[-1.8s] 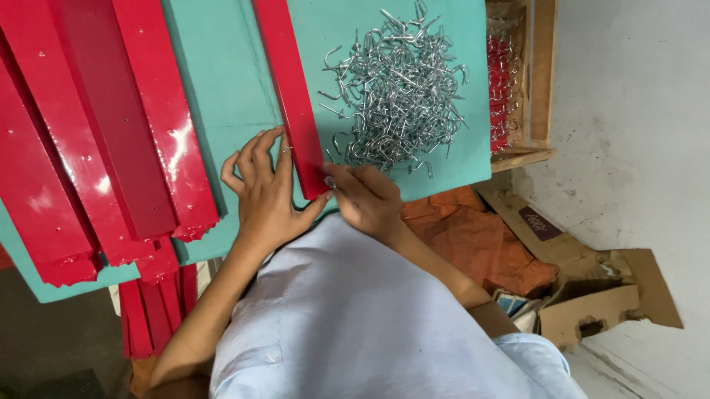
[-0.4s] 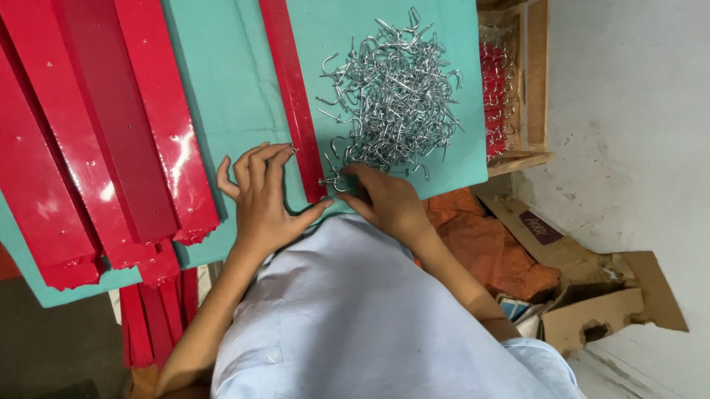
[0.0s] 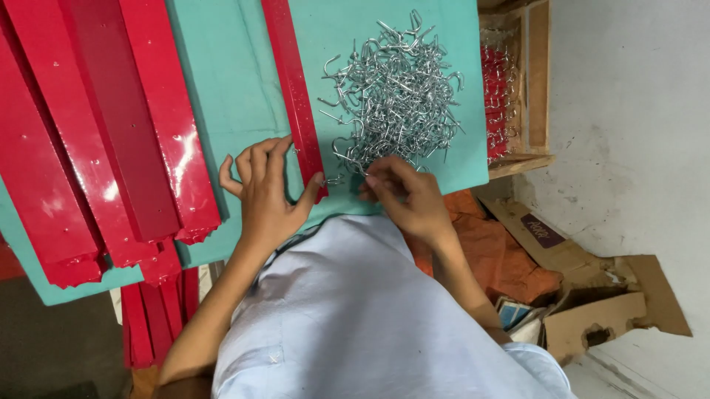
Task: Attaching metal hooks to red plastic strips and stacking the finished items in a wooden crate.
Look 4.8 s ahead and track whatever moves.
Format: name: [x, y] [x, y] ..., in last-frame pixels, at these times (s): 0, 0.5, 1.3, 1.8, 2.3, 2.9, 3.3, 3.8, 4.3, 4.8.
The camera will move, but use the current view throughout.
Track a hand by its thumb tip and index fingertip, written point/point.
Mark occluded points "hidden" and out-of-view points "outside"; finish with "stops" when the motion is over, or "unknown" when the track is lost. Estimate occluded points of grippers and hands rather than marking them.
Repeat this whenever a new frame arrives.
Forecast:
metal hook: [353, 164] [337, 126] [310, 115] [306, 122] stops
metal hook: hidden hidden hidden hidden [329, 119] [309, 45] [307, 52] [306, 53] [305, 52] [292, 55]
left hand: [322, 176]/[293, 139] [308, 155]/[278, 104] [305, 155]/[276, 105] [302, 155]/[272, 105] [307, 150]/[271, 99] [308, 145]/[283, 120] [309, 142]/[286, 123] [307, 142]/[286, 124] [306, 142]/[284, 118] [302, 142]/[281, 115]
right hand: [368, 182]/[364, 174] [342, 126]/[353, 131] [327, 120]/[318, 121] [336, 128]/[328, 106] [352, 138]/[336, 132] [313, 43]/[316, 40] [314, 47]/[312, 46] [311, 48]/[312, 48] [305, 48]/[307, 52] [313, 55]/[292, 61]

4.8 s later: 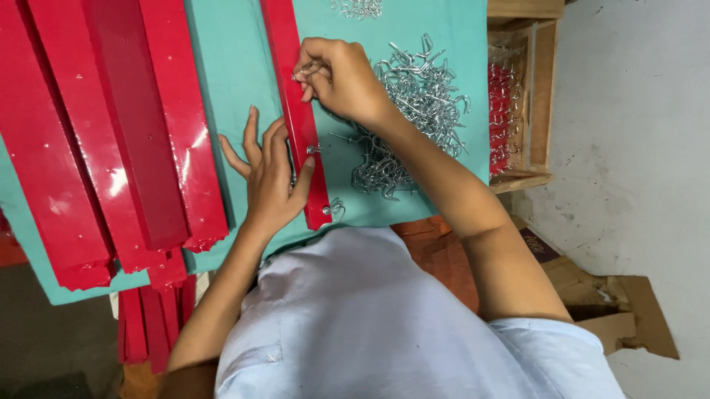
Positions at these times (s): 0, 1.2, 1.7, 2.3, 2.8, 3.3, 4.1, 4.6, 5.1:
red plastic strip: [297, 111] [299, 97] [299, 98] [297, 100] [295, 99] [298, 96] [299, 99] [297, 97] [297, 88]
metal hook: hidden hidden hidden hidden hidden hidden [365, 23] [335, 8] hidden
left hand: [309, 158]/[290, 130] [320, 159]/[292, 144] [320, 157]/[292, 148] [317, 154]/[290, 149] [314, 154]/[290, 137] [314, 155]/[289, 138] [314, 154]/[288, 141] [314, 155]/[288, 143] [314, 163]/[294, 141]
right hand: [324, 74]/[304, 80] outside/[325, 7] outside outside/[308, 4] outside/[290, 7] [332, 68]/[335, 51] [355, 24]/[374, 20] [335, 12]/outside outside

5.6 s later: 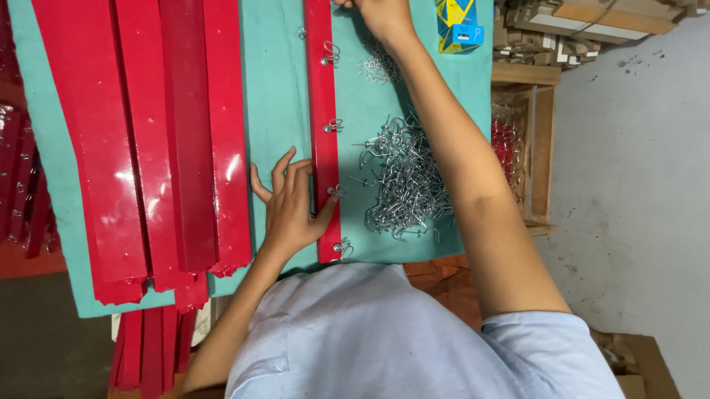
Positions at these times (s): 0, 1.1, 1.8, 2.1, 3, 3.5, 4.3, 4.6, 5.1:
red plastic strip: [324, 131] [339, 132] [451, 192] [489, 220] [526, 119] [501, 98] [477, 121] [479, 117] [482, 111]
metal hook: [344, 247] [330, 265] [355, 271] [401, 259] [504, 114] [477, 100] [444, 126] [446, 125] hidden
metal hook: [336, 192] [344, 199] [437, 240] [492, 255] [540, 120] [515, 97] [489, 114] [490, 109] [494, 106]
metal hook: [334, 126] [357, 124] [506, 198] [564, 234] [563, 123] [529, 97] hidden hidden hidden
metal hook: [331, 54] [377, 39] [590, 175] [590, 153] [590, 125] [559, 90] hidden hidden hidden
metal hook: hidden hidden hidden hidden [604, 125] [570, 90] hidden hidden hidden
left hand: [333, 196]/[317, 175] [340, 201]/[332, 177] [391, 285]/[401, 229] [435, 284]/[434, 257] [549, 119]/[525, 107] [522, 97]/[498, 89] [497, 104]/[468, 103] [492, 105]/[467, 96] [481, 94]/[463, 88]
right hand: outside/[342, 2] [397, 35]/[387, 41] [526, 181]/[511, 168] [579, 224]/[564, 212] [536, 126]/[543, 128] [514, 95]/[510, 96] [490, 116]/[486, 119] [495, 112]/[493, 118] [525, 157]/[515, 160]

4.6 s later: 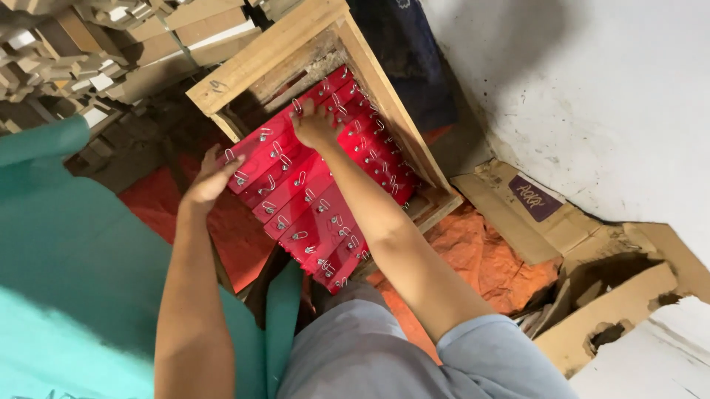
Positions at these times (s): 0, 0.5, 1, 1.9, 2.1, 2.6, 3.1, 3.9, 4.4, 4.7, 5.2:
left hand: [241, 156]/[218, 146] [220, 147]/[207, 140] outside/[222, 390] outside outside outside outside outside outside outside outside
right hand: [292, 111]/[306, 107] [334, 185]/[335, 182] [237, 327]/[229, 311] outside outside outside outside outside outside outside outside

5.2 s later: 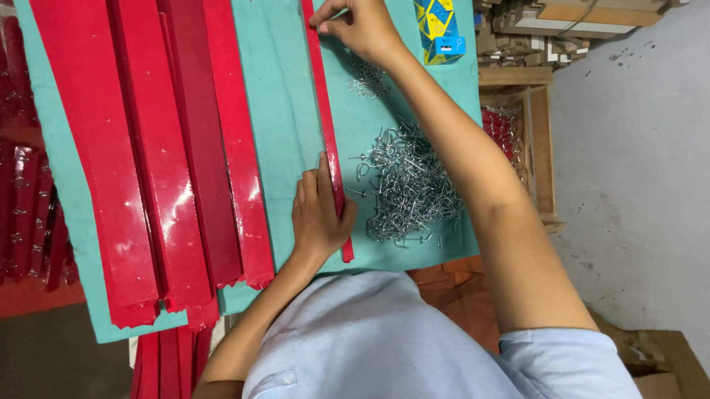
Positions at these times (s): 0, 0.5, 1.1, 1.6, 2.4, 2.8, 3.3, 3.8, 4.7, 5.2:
right hand: [321, 27]/[312, 23] [317, 18]/[316, 18] [318, 31]/[322, 34] [322, 28]/[315, 25] [324, 30]/[319, 30] [313, 27]/[321, 25] [313, 24]/[322, 24] [313, 30]/[318, 26] stops

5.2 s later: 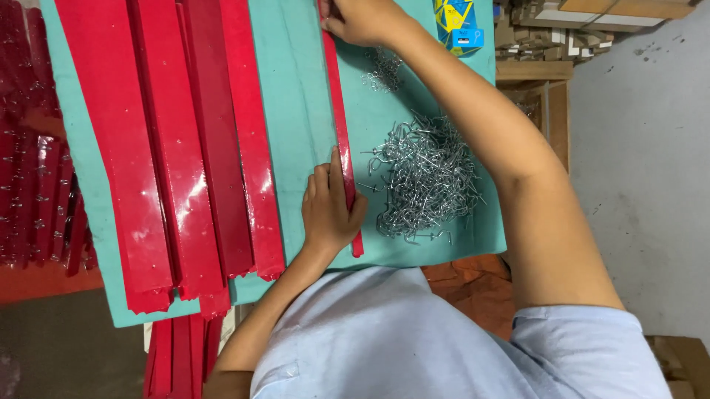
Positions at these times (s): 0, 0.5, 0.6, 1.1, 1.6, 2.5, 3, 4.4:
red plastic strip: [339, 117] [341, 118] [339, 118] [341, 120] [345, 133] [345, 157] stops
left hand: [356, 192]/[334, 150] [357, 192]/[335, 150] [357, 191]/[334, 149] [359, 190]/[335, 149] [370, 197]/[327, 152] [365, 232]/[339, 184] stops
right hand: [327, 25]/[328, 16] [325, 21]/[332, 13] [325, 18]/[333, 16] [365, 48]/[360, 43] [373, 54]/[371, 54] [356, 195]/[357, 191] [353, 195]/[361, 199] [348, 201]/[357, 200]

